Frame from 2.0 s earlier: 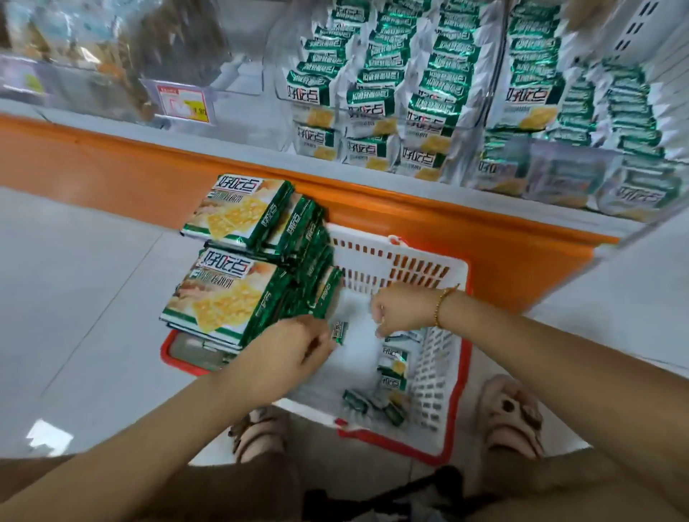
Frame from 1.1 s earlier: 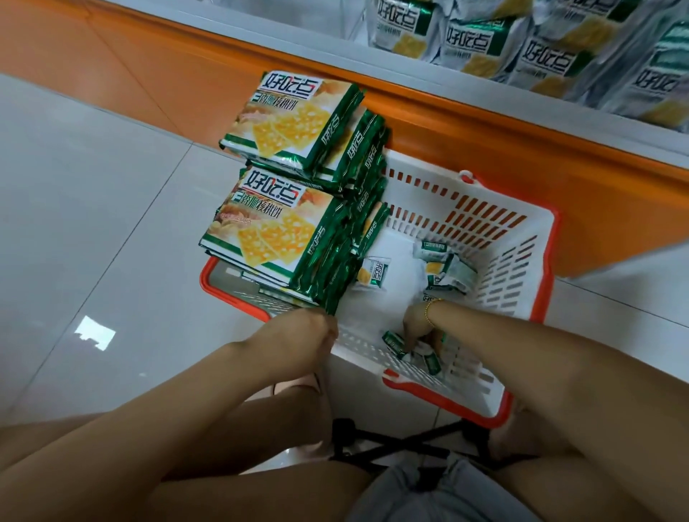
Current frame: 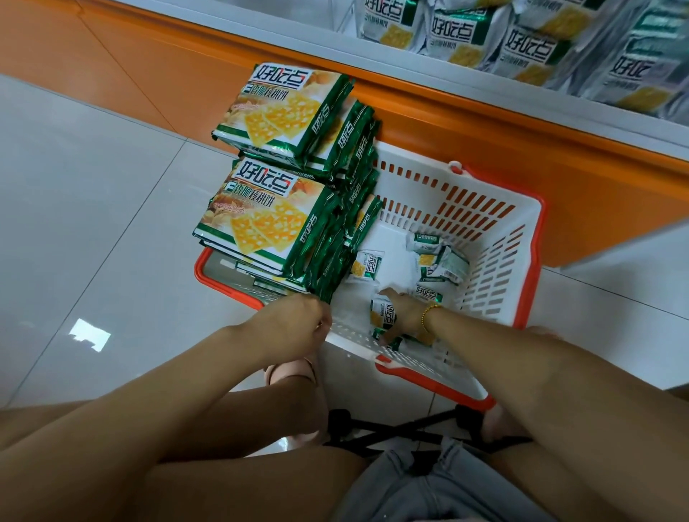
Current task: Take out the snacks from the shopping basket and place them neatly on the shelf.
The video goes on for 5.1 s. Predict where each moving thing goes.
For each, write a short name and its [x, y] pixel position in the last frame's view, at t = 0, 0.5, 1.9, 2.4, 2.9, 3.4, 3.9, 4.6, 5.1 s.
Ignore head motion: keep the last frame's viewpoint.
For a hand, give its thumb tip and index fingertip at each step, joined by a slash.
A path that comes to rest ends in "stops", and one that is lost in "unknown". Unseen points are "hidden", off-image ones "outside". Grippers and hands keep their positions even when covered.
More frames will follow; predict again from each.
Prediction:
small green-white cracker packets: [383, 313] [382, 313] [507, 179] [411, 215] [376, 262] [421, 239] [537, 148] outside outside
small green-white cracker packet: [452, 265] [452, 265] [452, 265] [452, 265] [442, 266] [456, 215] [590, 121] outside outside
left hand: [320, 321]/[322, 329] [321, 320]/[322, 328] [462, 198]/[433, 222] [405, 220]/[394, 229] [373, 272]/[372, 274] [411, 253]/[402, 241] [509, 168]/[520, 159] outside [655, 52]/[653, 8]
right hand: [381, 343]/[383, 293] [383, 338]/[380, 291] [540, 134]/[549, 125] [455, 256]/[449, 254] [422, 292]/[429, 284] [460, 221]/[451, 205] [599, 132]/[624, 105] outside outside

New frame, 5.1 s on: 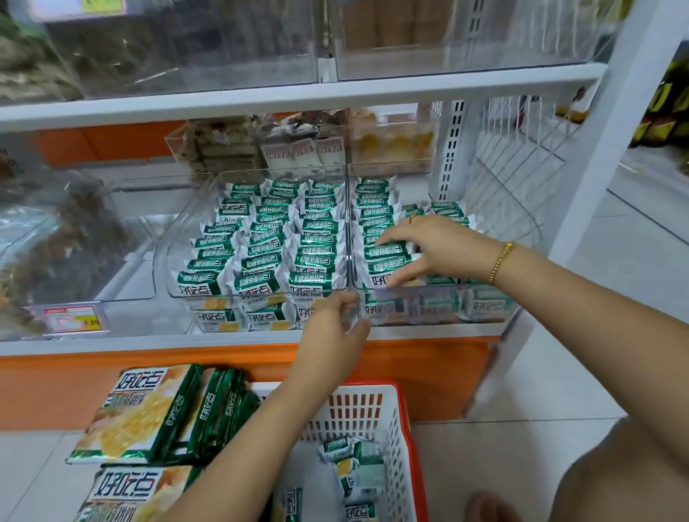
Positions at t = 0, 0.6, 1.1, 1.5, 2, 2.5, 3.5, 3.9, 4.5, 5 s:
small green-white cracker packet: [361, 512] [361, 512] [361, 512] [353, 516] outside outside [434, 186] [418, 185] [410, 191] [410, 200]
small green-white cracker packet: outside outside outside outside outside outside [440, 199] [419, 176] [409, 183] [407, 190]
left hand: [366, 313]/[357, 288] [350, 361]/[349, 376] outside outside outside outside [316, 303]/[307, 254] [322, 315]/[320, 278] [324, 303]/[322, 266] [279, 494]/[275, 506]
right hand: [383, 284]/[372, 240] [356, 312]/[387, 318] [352, 507]/[353, 492] outside/[359, 521] outside outside [425, 204]/[439, 178] [409, 199]/[419, 178] [406, 202]/[428, 172] [286, 395]/[309, 389]

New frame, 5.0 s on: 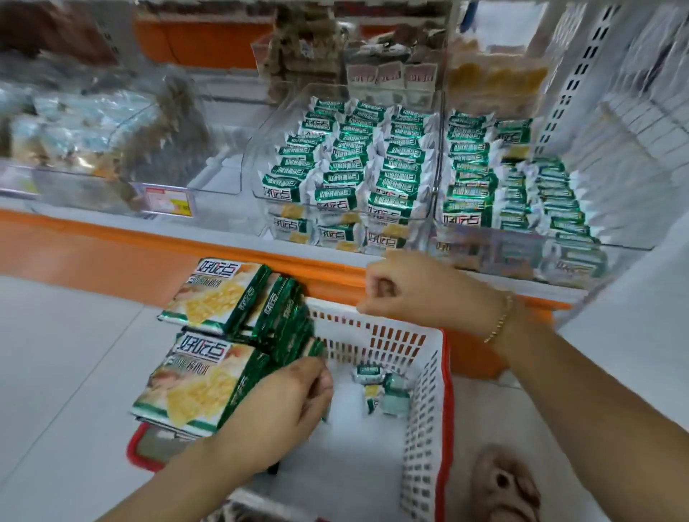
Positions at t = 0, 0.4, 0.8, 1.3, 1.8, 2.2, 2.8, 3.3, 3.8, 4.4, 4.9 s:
small green-white cracker packet: [395, 403] [375, 424] [364, 435] [358, 464] [370, 480] [367, 470] [315, 404] [326, 425] [358, 324] [549, 131] [517, 140]
small green-white cracker packet: [315, 409] [315, 409] [315, 409] [315, 409] [315, 409] [315, 409] [309, 411] [325, 410] [339, 326] [529, 156] [519, 128]
left hand: [332, 386]/[327, 394] [271, 487]/[276, 478] [271, 494]/[278, 479] [270, 497]/[278, 480] [269, 499]/[277, 482] [268, 498]/[276, 481] [268, 498]/[275, 481] [267, 502]/[277, 485] [353, 329]/[344, 352] [478, 190]/[465, 161] [450, 206]/[447, 164]
right hand: [353, 304]/[375, 304] [382, 415]/[384, 394] [368, 428]/[368, 423] [360, 472]/[359, 442] [373, 468]/[371, 467] [356, 478]/[369, 473] [305, 400]/[318, 406] [311, 419]/[323, 419] [344, 334]/[345, 329] [521, 151]/[536, 141] [507, 162]/[519, 120]

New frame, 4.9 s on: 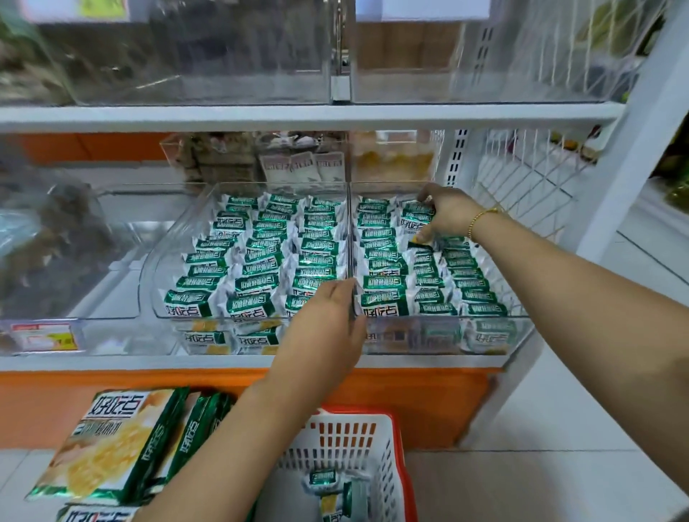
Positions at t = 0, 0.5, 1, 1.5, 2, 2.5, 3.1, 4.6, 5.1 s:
small green-white cracker packet: [332, 507] [332, 507] [332, 507] [332, 507] [332, 507] [332, 507] outside [273, 444] [343, 360]
small green-white cracker packet: [356, 498] [356, 498] [356, 498] [343, 511] outside outside [290, 513] [343, 407] [375, 363]
left hand: [366, 303]/[356, 260] [365, 313]/[360, 265] [310, 417]/[294, 439] outside outside outside outside [279, 476]/[276, 471] [368, 375]/[372, 364]
right hand: [414, 241]/[416, 203] [421, 231]/[400, 205] [354, 312]/[383, 324] [332, 508]/[335, 509] outside/[340, 510] outside outside [338, 427]/[347, 376] [371, 373]/[370, 363]

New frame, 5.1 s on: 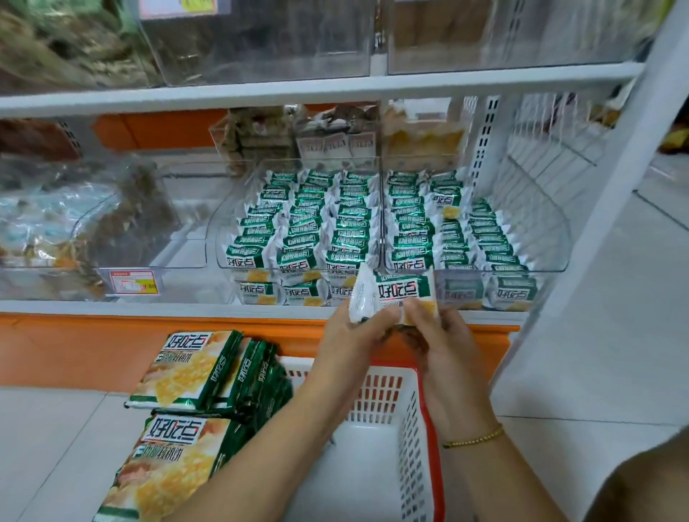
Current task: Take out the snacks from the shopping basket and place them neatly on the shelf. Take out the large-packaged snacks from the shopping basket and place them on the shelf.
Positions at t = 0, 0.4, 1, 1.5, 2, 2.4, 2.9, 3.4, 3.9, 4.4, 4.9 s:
small green-white cracker packet: [377, 296] [412, 246] [457, 194] [453, 199] [451, 207] [451, 207] [451, 207] [451, 207] hidden hidden hidden
small green-white cracker packet: [405, 296] [431, 262] [458, 212] [454, 216] [452, 224] [452, 224] [452, 224] [452, 224] hidden hidden hidden
small green-white cracker packet: [315, 438] [315, 438] [315, 438] [315, 438] [315, 438] [317, 436] [326, 454] [334, 407] [473, 217] [459, 223] [460, 235]
left hand: [399, 305]/[402, 300] [424, 269]/[421, 259] [413, 263]/[409, 232] [408, 270]/[410, 235] [286, 358]/[272, 371] [211, 437]/[214, 433] [214, 465]/[215, 454] [281, 351]/[273, 356] [341, 279]/[335, 248] [352, 274]/[346, 246] [227, 265]/[214, 294]
right hand: [402, 299]/[400, 298] [423, 273]/[423, 259] [453, 229]/[474, 193] [452, 227]/[467, 201] [316, 326]/[341, 337] [330, 444]/[324, 427] [320, 466]/[320, 425] [323, 430]/[334, 402] [464, 231]/[491, 204] [450, 244]/[480, 206] [312, 302]/[320, 297]

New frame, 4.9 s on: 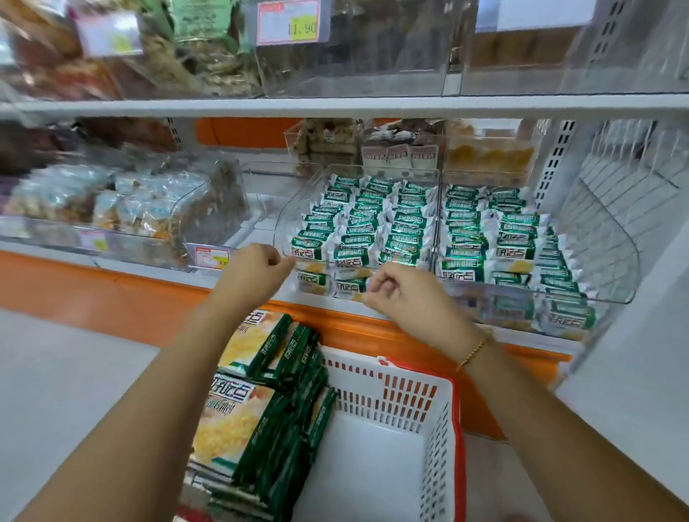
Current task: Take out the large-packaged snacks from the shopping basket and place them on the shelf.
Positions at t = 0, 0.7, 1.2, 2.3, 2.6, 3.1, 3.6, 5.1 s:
pair of large green cracker packs: [254, 342] [247, 339] [251, 324] [158, 217] [178, 200] [251, 194] [286, 206] [253, 208]
large green cracker packs: [228, 425] [228, 425] [228, 425] [228, 425] [228, 425] hidden hidden [205, 418]
left hand: [291, 253]/[278, 277] [242, 342]/[240, 350] [212, 338]/[235, 337] [151, 267]/[115, 182] [168, 246]/[131, 165] [214, 238]/[216, 220] [218, 239]/[227, 222] [211, 413]/[209, 414]
right hand: [362, 295]/[369, 293] [260, 341]/[303, 339] [263, 339]/[282, 329] [201, 239]/[142, 141] [205, 212]/[177, 153] [266, 211]/[256, 167] [285, 205]/[290, 170] [218, 426]/[252, 422]

